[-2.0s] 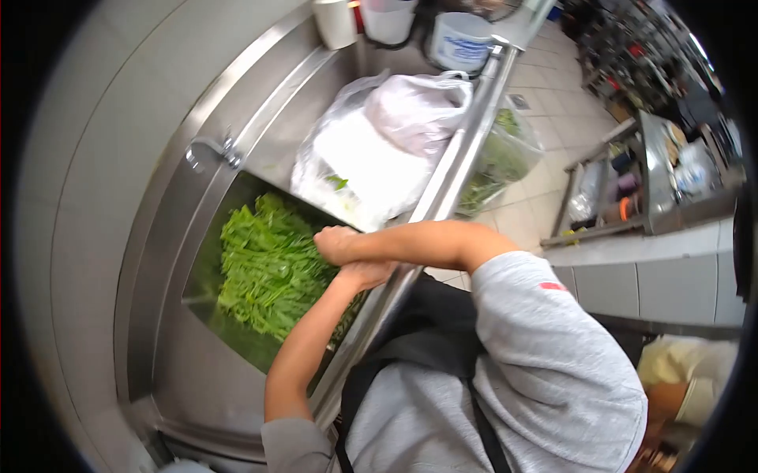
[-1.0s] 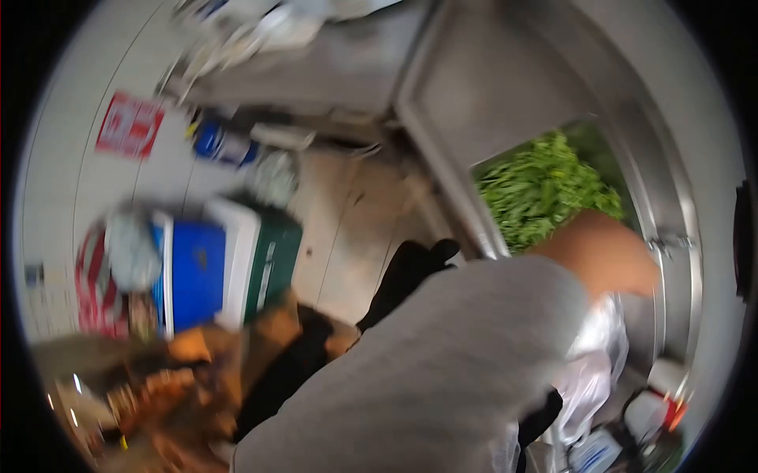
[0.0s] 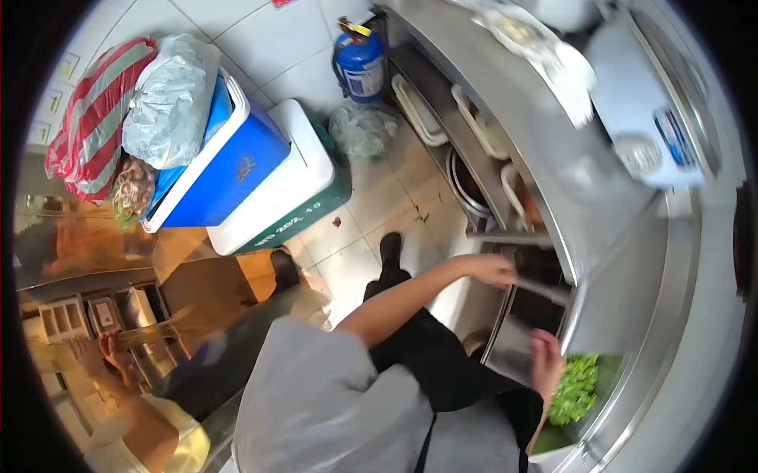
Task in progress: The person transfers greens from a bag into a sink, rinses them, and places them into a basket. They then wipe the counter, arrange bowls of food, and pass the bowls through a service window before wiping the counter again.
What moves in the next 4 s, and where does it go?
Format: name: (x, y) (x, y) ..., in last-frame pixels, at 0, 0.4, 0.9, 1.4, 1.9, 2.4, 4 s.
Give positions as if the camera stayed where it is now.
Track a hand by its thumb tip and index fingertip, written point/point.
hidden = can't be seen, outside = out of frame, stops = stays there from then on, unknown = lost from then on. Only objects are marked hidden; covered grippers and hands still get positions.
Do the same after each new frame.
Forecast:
white perforated plastic basket: (418, 110) (418, 110) (409, 105) (379, 140) (319, 237) (609, 349) (638, 309)
left hand: (516, 285)/(511, 285) (356, 236)/(357, 234) (372, 243)/(373, 241) (365, 185)/(351, 191) (288, 295)/(283, 280) unknown
right hand: (540, 342)/(538, 335) (427, 146)/(434, 142) (422, 129)/(428, 129) (391, 203)/(392, 197) (400, 268)/(424, 235) (602, 426)/(596, 416) (642, 262)/(640, 260)

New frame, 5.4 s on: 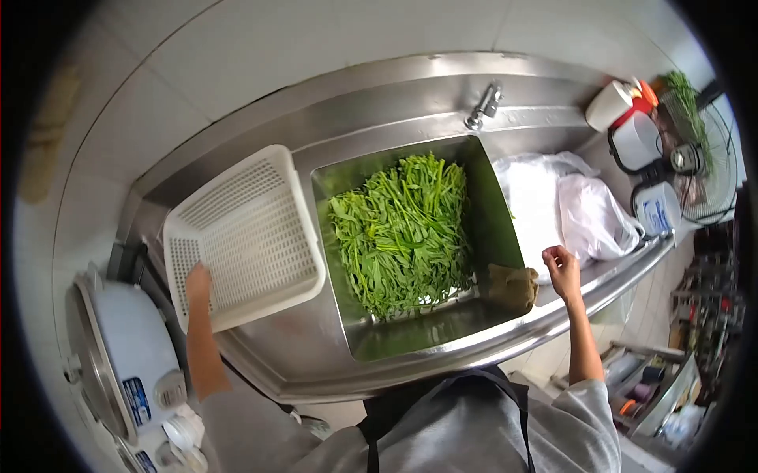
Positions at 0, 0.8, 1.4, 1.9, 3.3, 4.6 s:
white perforated plastic basket: (243, 240) (262, 222) (262, 222) hidden hidden hidden
left hand: (204, 274)/(203, 276) (324, 259)/(322, 250) (425, 202)/(413, 195) (430, 174)/(433, 172) (616, 180)/(604, 171) (682, 338)/(680, 336)
right hand: (547, 254)/(548, 257) (518, 133)/(517, 129) (436, 192)/(435, 185) (452, 165)/(449, 168) (603, 160)/(598, 161) (691, 378)/(689, 382)

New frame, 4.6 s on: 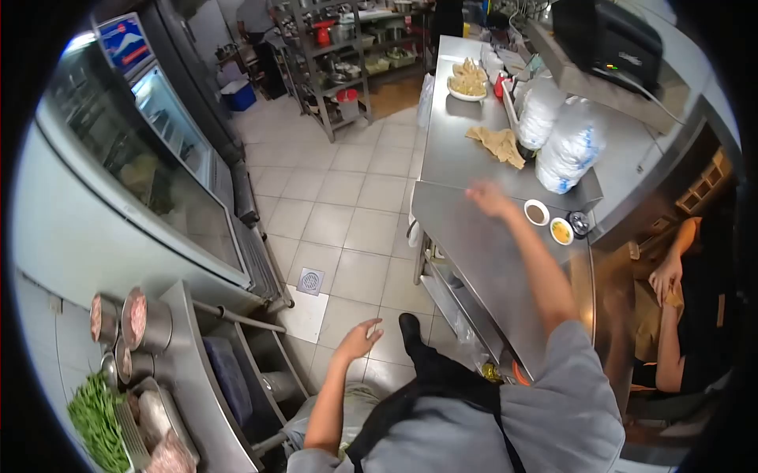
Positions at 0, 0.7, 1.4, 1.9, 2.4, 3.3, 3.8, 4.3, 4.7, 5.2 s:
white hand towel: (415, 233) (418, 188) (398, 205) (408, 198) (422, 178) (422, 178) hidden hidden hidden hidden
tan wiping cloth: (497, 144) (497, 144) (497, 144) (497, 144) (468, 122) (486, 129) (487, 132) stops
left hand: (381, 332)/(378, 321) (408, 193)/(409, 189) (382, 208)/(393, 200) (402, 201)/(410, 197) (435, 75)/(439, 82) (443, 84)/(449, 90) (446, 74)/(451, 83) (434, 37)/(437, 40) (430, 54)/(431, 58) (422, 127)/(420, 132)
right hand: (466, 194)/(471, 182) (414, 158)/(416, 161) (391, 196)/(405, 201) (369, 177)/(379, 185) (460, 111)/(472, 107) (487, 103)/(498, 105) (496, 32)/(501, 33) (479, 22)/(484, 25) (442, 51)/(450, 56) (447, 164)/(457, 177)

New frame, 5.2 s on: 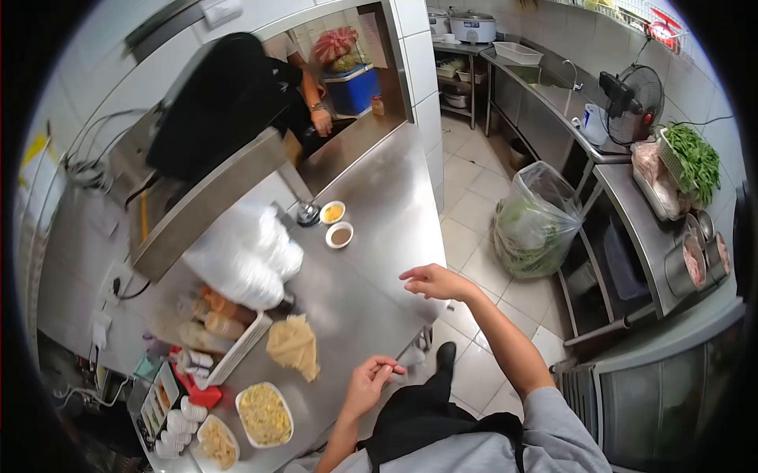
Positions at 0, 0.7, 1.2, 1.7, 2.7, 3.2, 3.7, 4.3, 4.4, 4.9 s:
left hand: (388, 365)/(395, 363) (371, 270)/(377, 271) (397, 233)/(407, 230) (400, 229)/(410, 226) (404, 235)/(405, 236) (401, 236)/(401, 236) (401, 238)/(402, 238) (400, 237)/(401, 240) (401, 238)/(402, 241) (409, 240)/(409, 242)
right hand: (407, 286)/(401, 279) (363, 123)/(356, 128) (330, 126)/(319, 129) (309, 133)/(286, 133) (301, 148)/(290, 150) (301, 150)/(299, 150) (302, 149)/(300, 152) (301, 136)/(299, 137) (299, 137)/(298, 136) (298, 140)/(289, 133)

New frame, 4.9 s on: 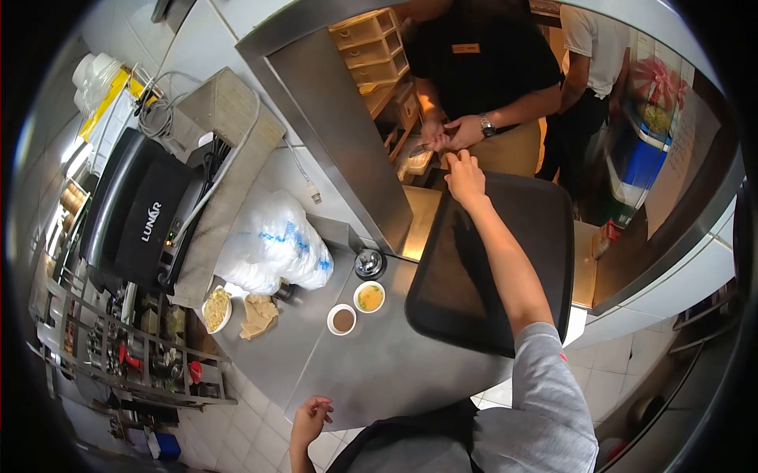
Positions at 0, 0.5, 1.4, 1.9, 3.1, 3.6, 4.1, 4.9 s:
metal spoon: hidden (443, 169) (183, 348) (152, 242) hidden hidden hidden hidden
metal fork: hidden hidden (185, 352) (169, 277) (222, 320) (216, 306) (211, 315) (214, 315)
left hand: (325, 404)/(330, 403) (303, 409)/(307, 409) (196, 363)/(197, 350) (153, 255)/(156, 251) (157, 281)/(167, 287) (191, 305)/(209, 310) (188, 305)/(208, 313) (204, 283)/(221, 286)
right hand: (451, 179)/(451, 159) (460, 170)/(457, 155) (180, 351)/(185, 352) (166, 287)/(171, 283) (218, 332)/(223, 325) (220, 323)/(218, 311) (214, 330)/(212, 317) (216, 330)/(215, 318)

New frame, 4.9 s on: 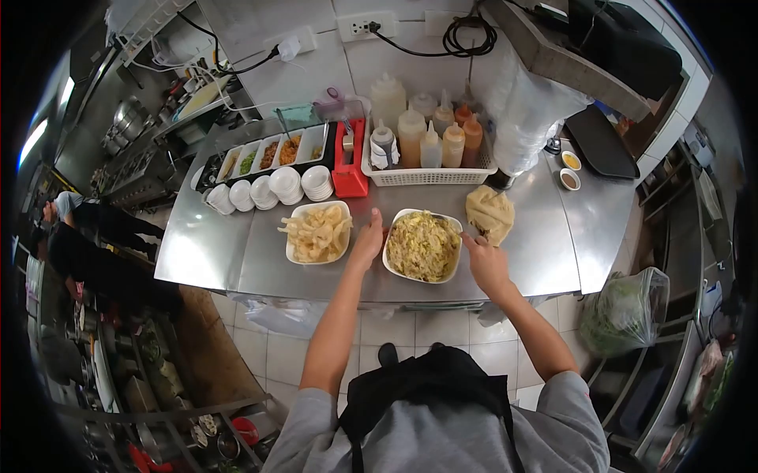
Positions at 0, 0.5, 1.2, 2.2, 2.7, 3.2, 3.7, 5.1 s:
metal fork: (457, 234) (456, 238) (435, 227) (434, 270) (435, 256) (452, 260) (439, 218) (467, 227)
left hand: (374, 212)/(376, 222) (344, 266)/(365, 266) (355, 266)/(363, 263) (236, 230)/(241, 219) (279, 242)/(286, 236) (351, 281)/(358, 274) (388, 262)/(387, 249) (389, 256)/(390, 247)
right hand: (476, 252)/(466, 235) (481, 256)/(467, 239) (471, 244)/(455, 230) (464, 267)/(460, 264) (467, 251)/(464, 250) (480, 252)/(477, 251) (461, 217)/(459, 217) (497, 246)/(492, 240)

